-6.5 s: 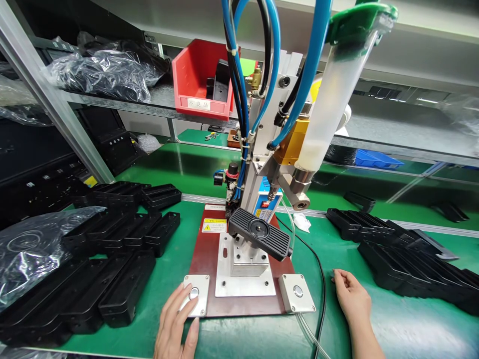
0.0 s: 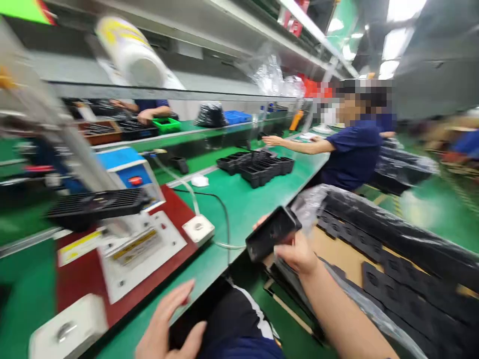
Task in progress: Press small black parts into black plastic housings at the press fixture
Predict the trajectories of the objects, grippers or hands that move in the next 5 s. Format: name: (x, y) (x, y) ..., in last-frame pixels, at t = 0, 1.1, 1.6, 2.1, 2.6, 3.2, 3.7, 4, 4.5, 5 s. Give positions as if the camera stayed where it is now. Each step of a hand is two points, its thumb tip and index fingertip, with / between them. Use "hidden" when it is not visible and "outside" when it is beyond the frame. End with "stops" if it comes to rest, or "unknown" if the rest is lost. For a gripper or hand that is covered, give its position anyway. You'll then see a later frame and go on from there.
black hollow plastic housing: (272, 234) (94, 196) (89, 196) (90, 195) (91, 196) (90, 193) (105, 192) (96, 188) (94, 190) (84, 188)
right hand: (275, 245)/(264, 222) (99, 192)/(108, 197) (112, 184)/(109, 200) (117, 183)/(118, 202) (114, 184)/(106, 197) (117, 181)/(99, 189) (114, 204)/(130, 170) (107, 192)/(120, 170) (99, 194)/(111, 154) (93, 176)/(90, 167)

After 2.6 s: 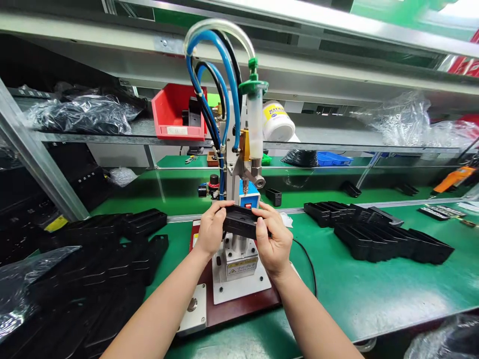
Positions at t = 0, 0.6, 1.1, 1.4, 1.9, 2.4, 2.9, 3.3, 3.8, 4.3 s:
black hollow plastic housing: (242, 221) (242, 219) (245, 220) (244, 216) (246, 219) (243, 216) (240, 220) (238, 221) (247, 233) outside
left hand: (224, 209)/(234, 206) (222, 208)/(234, 206) (223, 210)/(228, 204) (225, 214)/(227, 206) (228, 223)/(226, 209) (231, 216)/(228, 206) (234, 224)/(225, 205) (238, 240)/(227, 208) (252, 260)/(231, 221) outside/(253, 357)
right hand: (261, 220)/(253, 228) (262, 219)/(251, 221) (251, 233)/(262, 208) (255, 224)/(258, 208) (254, 226)/(263, 198) (254, 212)/(252, 204) (258, 211)/(250, 208) (262, 217)/(251, 214) (273, 226)/(262, 219) outside/(247, 323)

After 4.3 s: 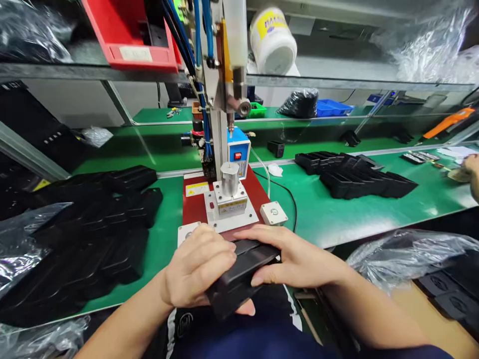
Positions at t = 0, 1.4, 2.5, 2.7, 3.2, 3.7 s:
black ribbed oblong plastic plate: (238, 259) (239, 240) (238, 252) (240, 254) (246, 248) (252, 258)
black hollow plastic housing: (241, 282) (251, 265) (255, 273) (256, 275) (266, 280) (268, 285)
left hand: (252, 309)/(237, 260) (254, 283)/(248, 256) (246, 274)/(246, 269) (250, 277)/(249, 275) (257, 267)/(247, 244) (262, 285)/(250, 257)
right hand: (250, 282)/(234, 241) (247, 271)/(248, 253) (267, 298)/(258, 258) (271, 305)/(262, 261) (263, 302)/(273, 264) (267, 328)/(264, 274)

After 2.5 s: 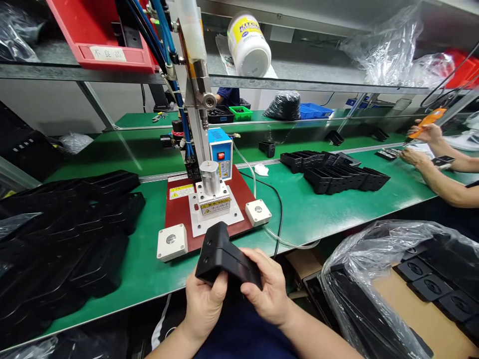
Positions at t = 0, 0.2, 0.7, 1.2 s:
black ribbed oblong plastic plate: (219, 247) (221, 249) (227, 244) (233, 254)
black hollow plastic housing: (235, 267) (236, 269) (247, 273) (249, 279)
left hand: (227, 270)/(229, 266) (230, 271)/(231, 271) (237, 261)/(230, 240) (241, 278)/(232, 252)
right hand: (244, 289)/(238, 251) (248, 295)/(241, 255) (242, 295)/(253, 256) (247, 321)/(247, 269)

